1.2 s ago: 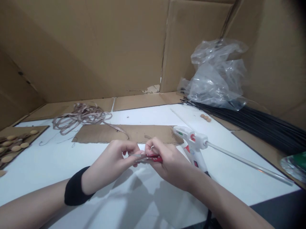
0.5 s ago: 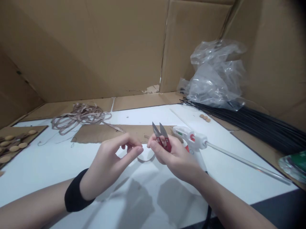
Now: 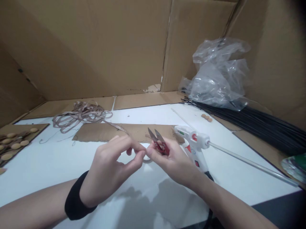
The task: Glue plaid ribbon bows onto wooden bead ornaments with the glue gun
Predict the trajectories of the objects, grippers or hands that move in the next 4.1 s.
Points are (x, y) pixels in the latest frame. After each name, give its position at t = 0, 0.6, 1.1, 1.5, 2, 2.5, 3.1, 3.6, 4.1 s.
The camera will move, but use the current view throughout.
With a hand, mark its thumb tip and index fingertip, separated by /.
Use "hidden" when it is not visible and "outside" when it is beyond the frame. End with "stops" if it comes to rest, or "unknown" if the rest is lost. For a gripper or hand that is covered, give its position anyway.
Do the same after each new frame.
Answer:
red thread snips: (159, 142) (162, 136) (159, 141) (156, 146) (161, 139) (161, 140) (162, 136) (176, 135) (179, 132)
left hand: (140, 151)/(141, 155) (140, 148)/(140, 155) (141, 151)/(140, 157) (140, 152)/(140, 158) (138, 151)/(139, 160) (142, 151)/(144, 155) (142, 159)/(146, 164) unknown
right hand: (146, 147)/(154, 155) (148, 142)/(150, 152) (146, 145)/(154, 155) (145, 147)/(153, 158) (147, 141)/(148, 155) (145, 143)/(152, 156) (150, 139)/(155, 154) (168, 123)/(174, 142) (163, 134)/(167, 143)

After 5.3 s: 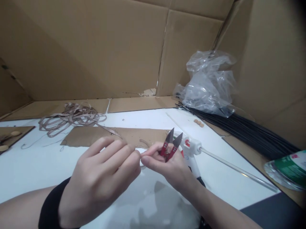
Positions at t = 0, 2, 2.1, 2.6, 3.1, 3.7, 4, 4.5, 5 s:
red thread snips: (170, 147) (150, 146) (146, 151) (152, 140) (144, 143) stops
plaid ribbon: (141, 156) (135, 165) (135, 165) (142, 162) (142, 162) (142, 162) (146, 160) (147, 157) (147, 149)
fabric bow with wooden beads: hidden (191, 111) (191, 111) (190, 114) (178, 109) (148, 137) (161, 129) (163, 127) (156, 133)
left hand: (135, 159)/(138, 162) (127, 96)/(128, 97) (156, 100)/(155, 101) (189, 116)/(190, 114) (170, 118)/(168, 112) (147, 145)/(150, 128) (142, 147)/(138, 152) (143, 157)/(147, 161) (139, 144)/(129, 152)
right hand: (140, 157)/(142, 160) (155, 157)/(152, 145) (148, 159)/(152, 142) (156, 154)/(153, 142) (160, 144)/(153, 141) (152, 139)/(151, 140) (159, 131)/(160, 131) (162, 128)/(166, 129) (156, 133)/(160, 136)

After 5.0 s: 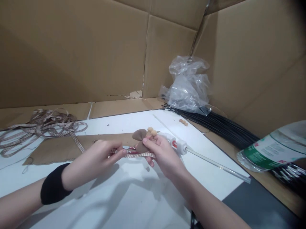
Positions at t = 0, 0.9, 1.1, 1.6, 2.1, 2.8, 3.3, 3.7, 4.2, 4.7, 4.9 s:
plaid ribbon: (136, 155) (142, 174) (145, 183) (136, 140) (140, 143) (141, 145) (135, 151) (130, 147) (118, 188) (124, 148) (123, 142)
fabric bow with wooden beads: (143, 139) (143, 139) (141, 139) (138, 146) (138, 142) (135, 147) (134, 149) (132, 150) (130, 151) (124, 158) (123, 155)
left hand: (126, 151)/(115, 162) (131, 176)/(134, 182) (131, 181)/(134, 188) (120, 155)/(129, 146) (122, 158)/(138, 150) (130, 149)/(134, 148) (126, 151)/(129, 156) (122, 147)/(129, 145) (128, 145)/(129, 170) (127, 147)/(125, 160) (123, 143)/(124, 153)
right hand: (143, 138)/(148, 140) (142, 140)/(147, 142) (139, 142)/(146, 141) (136, 147)/(136, 143) (139, 141)/(140, 146) (134, 147)/(138, 148) (136, 147)/(137, 153) (135, 150)/(135, 153) (141, 153)/(133, 155) (134, 161)/(125, 161) (134, 158)/(126, 159)

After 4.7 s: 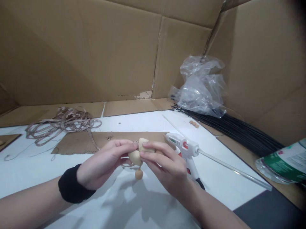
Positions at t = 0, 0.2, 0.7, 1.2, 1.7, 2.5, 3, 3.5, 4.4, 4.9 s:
plaid ribbon: (135, 144) (134, 139) (134, 139) (142, 149) (140, 147) stops
fabric bow with wooden beads: (139, 152) (139, 150) (138, 153) (143, 169) (137, 165) (138, 158) (138, 158) (139, 162) stops
left hand: (139, 144)/(138, 155) (136, 140)/(136, 149) (137, 147)/(136, 143) (140, 160)/(143, 150) (139, 160)/(142, 157) (142, 157)/(138, 146) (140, 151)/(138, 146) (141, 153)/(136, 145) (140, 151)/(136, 142) (139, 152)/(137, 142)
right hand: (146, 157)/(139, 155) (146, 154)/(139, 155) (143, 154)/(139, 158) (144, 164)/(144, 170) (143, 162)/(143, 166) (144, 159)/(144, 161) (145, 161)/(141, 161) (143, 167)/(140, 167) (142, 166)/(139, 167) (144, 164)/(142, 165)

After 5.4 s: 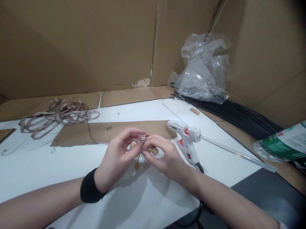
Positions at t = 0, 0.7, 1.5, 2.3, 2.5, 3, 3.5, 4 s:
fabric bow with wooden beads: (142, 150) (145, 151) (144, 150) (144, 144) (142, 143) (144, 148) stops
white hot glue gun: (187, 134) (187, 134) (187, 134) (187, 134) (187, 134) (185, 132) (217, 178) (205, 177)
left hand: (143, 142)/(145, 134) (144, 143)/(147, 130) (144, 145)/(145, 150) (143, 147)/(142, 144) (141, 143)/(139, 141) (141, 150)/(142, 145) stops
right hand: (146, 152)/(147, 156) (146, 152)/(149, 152) (145, 150)/(149, 150) (153, 150)/(153, 142) (182, 168)/(186, 173) (177, 137)/(174, 132) (199, 185)/(188, 182) (190, 186)/(180, 182)

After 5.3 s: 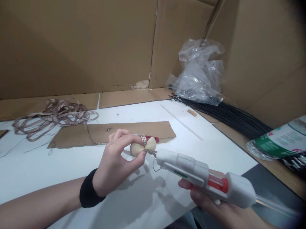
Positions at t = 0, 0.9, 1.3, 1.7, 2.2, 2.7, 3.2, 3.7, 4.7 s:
plaid ribbon: (144, 140) (144, 140) (144, 141) (144, 141) (144, 141) (145, 143) (147, 146) stops
fabric bow with wooden beads: (144, 148) (145, 150) (145, 150) (145, 149) (145, 150) (146, 152) (147, 155) stops
white hot glue gun: (205, 179) (193, 135) (189, 138) stops
left hand: (141, 150)/(143, 146) (141, 150)/(144, 148) (141, 150)/(144, 146) (141, 151)/(143, 147) (141, 152)/(143, 148) (144, 152)/(145, 151) (145, 156)/(147, 153) (144, 155)/(146, 152) (147, 153)/(147, 153)
right hand: (188, 189)/(178, 184) (184, 139)/(182, 140) (180, 143)/(177, 143) (200, 171)/(208, 175) (172, 139)/(172, 154) (150, 149)/(150, 146) (153, 152)/(156, 152) (152, 155)/(157, 157) (151, 151)/(155, 151)

